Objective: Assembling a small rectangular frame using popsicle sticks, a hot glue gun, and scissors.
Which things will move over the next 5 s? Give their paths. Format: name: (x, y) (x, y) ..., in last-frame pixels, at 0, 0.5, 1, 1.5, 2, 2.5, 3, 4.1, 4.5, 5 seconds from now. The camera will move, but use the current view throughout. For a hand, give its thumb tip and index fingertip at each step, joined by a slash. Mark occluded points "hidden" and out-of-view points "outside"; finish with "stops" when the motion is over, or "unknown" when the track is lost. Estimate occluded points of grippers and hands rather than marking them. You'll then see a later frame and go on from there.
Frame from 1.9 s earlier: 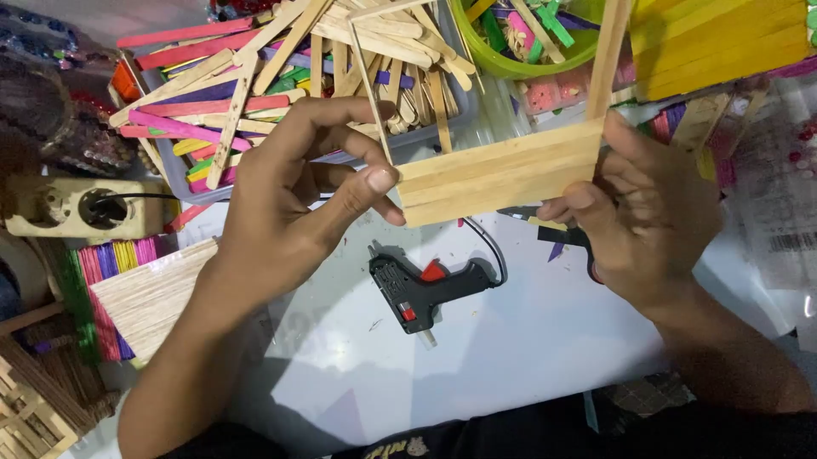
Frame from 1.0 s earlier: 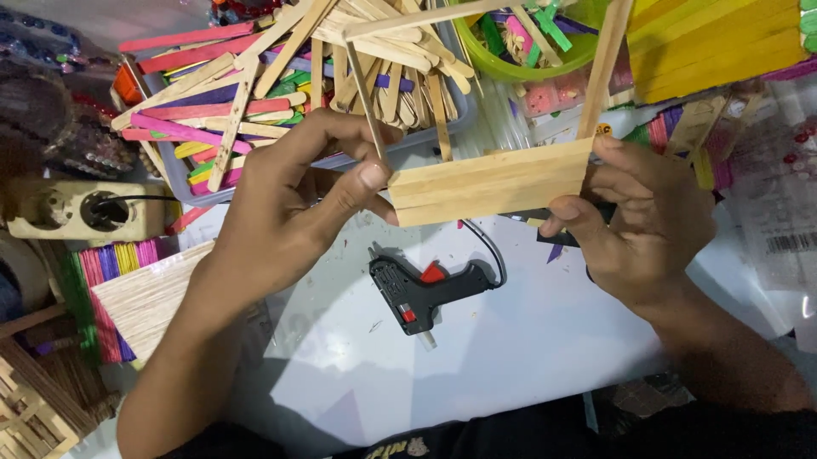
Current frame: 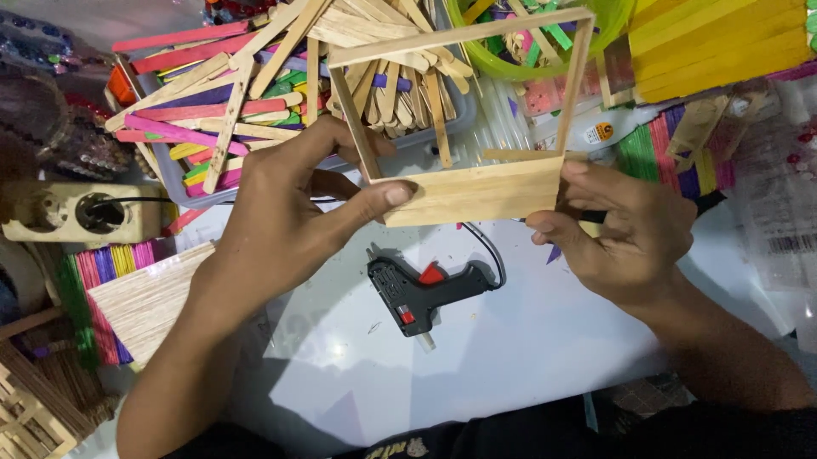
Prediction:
rectangular popsicle stick frame: (466, 140) (366, 101) (364, 162) (396, 203) (421, 176) (430, 174) (390, 189) (375, 291) (363, 298) (339, 310)
black hot glue gun: (419, 291) (419, 291) (419, 291) (419, 291) (419, 291) (419, 291) (420, 295) (477, 232) (450, 257) (444, 272)
left hand: (404, 190)/(386, 169) (298, 140)/(286, 115) (288, 167)/(298, 114) (318, 199)/(343, 135) (432, 294)/(373, 97) (444, 280)/(413, 117) (391, 295)/(311, 73) (370, 357)/(357, 244) (348, 365)/(350, 260) (315, 368)/(332, 269)
right hand: (536, 218)/(582, 176) (606, 411)/(542, 360) (587, 441)/(554, 433) (497, 204)/(491, 180) (506, 200)/(517, 174) (514, 204)/(526, 178) (467, 324)/(425, 269) (534, 213)/(508, 201) (504, 261)/(480, 242) (462, 195)/(465, 172)

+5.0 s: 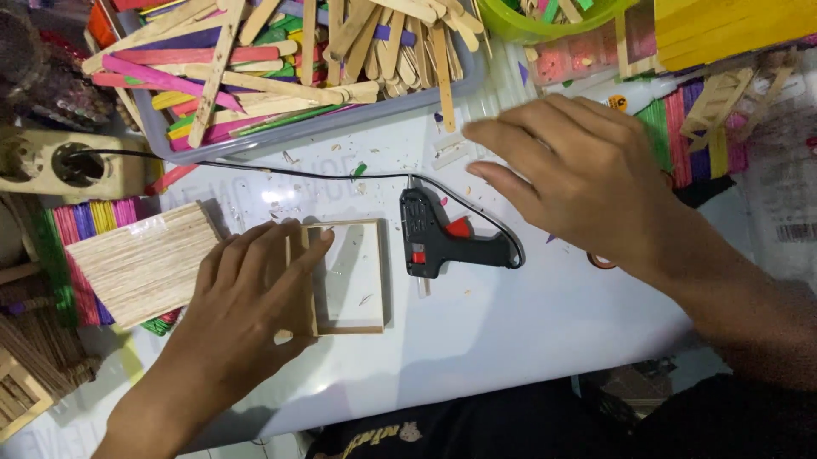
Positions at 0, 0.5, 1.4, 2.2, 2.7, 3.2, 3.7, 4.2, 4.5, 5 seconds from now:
black and red scissors: (593, 222) (593, 222) (593, 222) (593, 222) (593, 222) (593, 222) (589, 205) (612, 225) (472, 203) (415, 169)
plain wooden popsicle stick: hidden hidden hidden (378, 36) (433, 121) (412, 141) (405, 127) (402, 134) (368, 124) (356, 103)
left hand: (305, 336)/(325, 235) (318, 340)/(316, 235) (359, 276)/(336, 147) (304, 11)/outside (408, 129)/(401, 117) (405, 187)/(409, 144) (398, 152)/(410, 124) (390, 156)/(421, 110) (357, 134)/(397, 67) (347, 115)/(388, 71)
right hand: (466, 160)/(471, 134) (458, 98)/(452, 114) (446, 7)/(443, 7) (438, 59)/(436, 69) (488, 119)/(470, 111) (636, 225)/(609, 183) (627, 228)/(597, 183) (617, 304)/(609, 192) (471, 278)/(455, 86) (460, 247)/(437, 81)

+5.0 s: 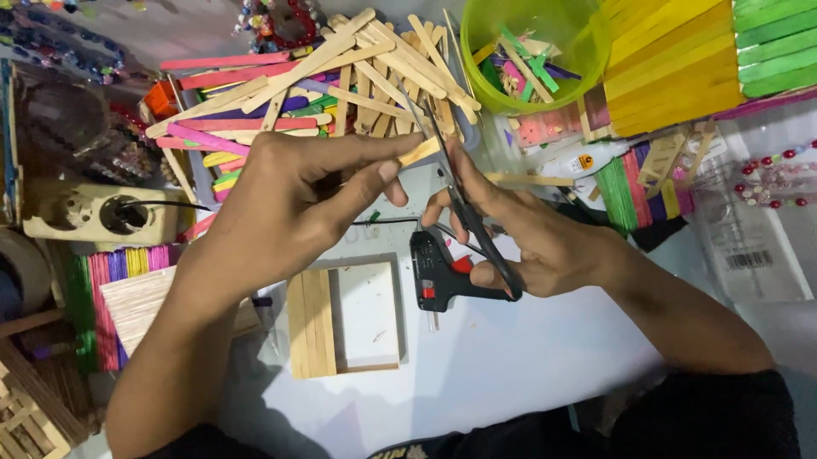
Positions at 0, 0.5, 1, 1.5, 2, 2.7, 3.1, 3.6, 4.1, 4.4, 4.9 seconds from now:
black and red scissors: (462, 207) (463, 208) (454, 199) (462, 211) (444, 207) (442, 198) (443, 196) (449, 198) (451, 198) stops
plain wooden popsicle stick: (398, 162) (399, 165) (405, 172) (408, 175) (408, 182) (404, 173) (400, 173) (403, 173) (406, 174) stops
left hand: (393, 171)/(421, 139) (397, 183)/(425, 141) (401, 179)/(434, 140) (407, 180)/(441, 143) (403, 189)/(435, 153) (400, 182)/(431, 145) (399, 180)/(429, 143) (402, 179)/(432, 146) (406, 185)/(434, 145) stops
right hand: (478, 273)/(454, 146) (463, 266)/(454, 145) (459, 262)/(447, 147) (473, 268)/(471, 146) (481, 284)/(467, 160) (478, 268)/(466, 162) (469, 263)/(466, 157) (461, 259)/(461, 161) (461, 259)/(463, 159) (470, 267)/(467, 153) (465, 267)/(468, 160)

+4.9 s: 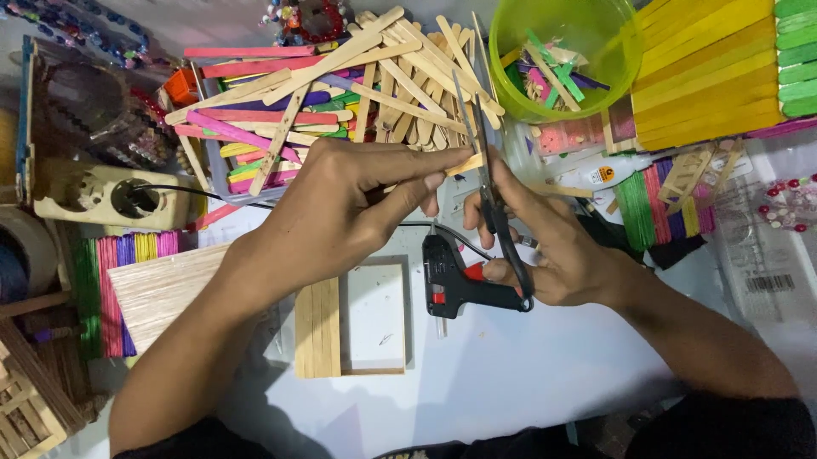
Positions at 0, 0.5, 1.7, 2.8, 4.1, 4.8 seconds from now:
black and red scissors: (489, 196) (488, 195) (579, 111) (589, 221) (612, 317) (612, 317)
plain wooden popsicle stick: (438, 175) (436, 173) (440, 175) (430, 147) (477, 187) (467, 172)
left hand: (431, 181)/(468, 148) (431, 181)/(467, 146) (442, 180)/(475, 146) (426, 158)/(453, 111) (462, 186)/(457, 154) (452, 174)/(464, 143)
right hand: (483, 270)/(495, 161) (474, 259)/(490, 158) (545, 168)/(581, 61) (615, 282)/(612, 256) (490, 211)/(497, 182) (475, 184)/(482, 172)

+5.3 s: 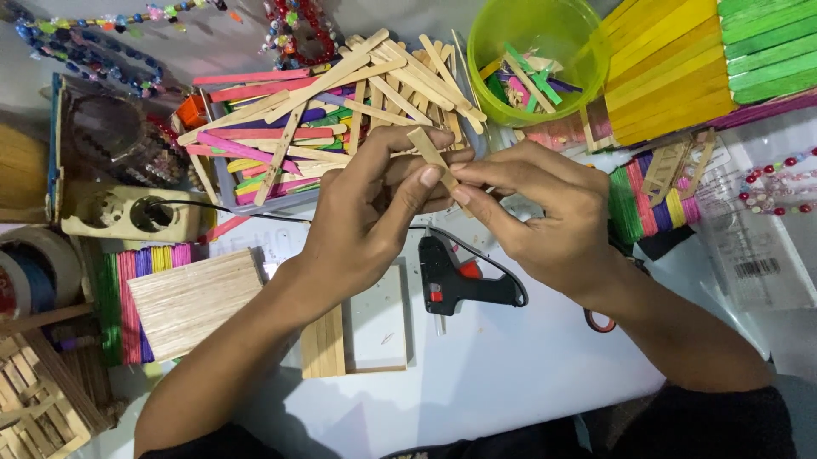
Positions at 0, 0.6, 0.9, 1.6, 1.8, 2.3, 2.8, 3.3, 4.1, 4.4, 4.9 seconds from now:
plain wooden popsicle stick: (442, 172) (444, 174) (443, 174) (444, 176) (444, 176) (417, 157) (420, 157) (419, 158) (442, 187) (473, 236) (448, 163)
left hand: (430, 176)/(442, 142) (434, 178)/(446, 143) (434, 178)/(446, 143) (437, 180)/(448, 150) (437, 180)/(445, 150) (407, 157)/(409, 132) (410, 157)/(415, 134) (408, 160)/(417, 131) (420, 200)/(408, 199) (467, 245)/(474, 240) (438, 185)/(448, 192)
right hand: (454, 185)/(457, 169) (455, 187)/(460, 172) (454, 189)/(460, 171) (454, 189)/(459, 174) (454, 189)/(459, 174) (438, 206)/(452, 174) (451, 201)/(456, 174) (448, 208)/(456, 176) (517, 180)/(518, 170) (515, 208)/(502, 217) (503, 179)/(517, 132)

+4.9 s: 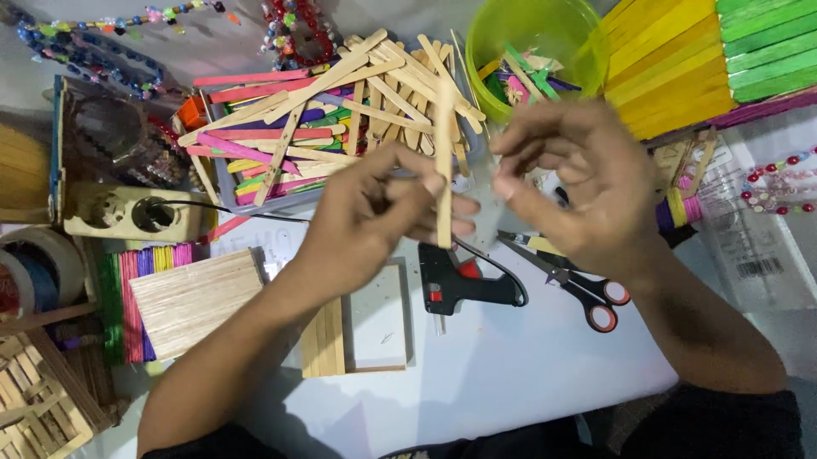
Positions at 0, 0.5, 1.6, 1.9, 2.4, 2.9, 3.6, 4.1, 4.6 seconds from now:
black and red scissors: (567, 277) (567, 277) (567, 277) (567, 277) (569, 279) (580, 289) (540, 203) (487, 190) (490, 192)
plain wooden popsicle stick: (444, 163) (440, 165) (469, 212) (468, 208) (443, 184) (443, 182) (434, 176) (416, 171) (424, 174)
left hand: (434, 185)/(444, 192) (436, 187)/(440, 192) (462, 224)/(474, 222) (463, 219)/(466, 231) (438, 196)/(453, 199) (435, 192)/(449, 189) (424, 188)/(449, 152) (409, 181)/(434, 150) (418, 181)/(443, 155)
right hand: (499, 179)/(512, 132) (443, 254)/(457, 228) (492, 197)/(489, 194) (485, 197)/(490, 193) (601, 294)/(578, 270) (627, 318)/(604, 280) (544, 285)/(539, 161) (503, 270)/(480, 154) (508, 270)/(481, 152)

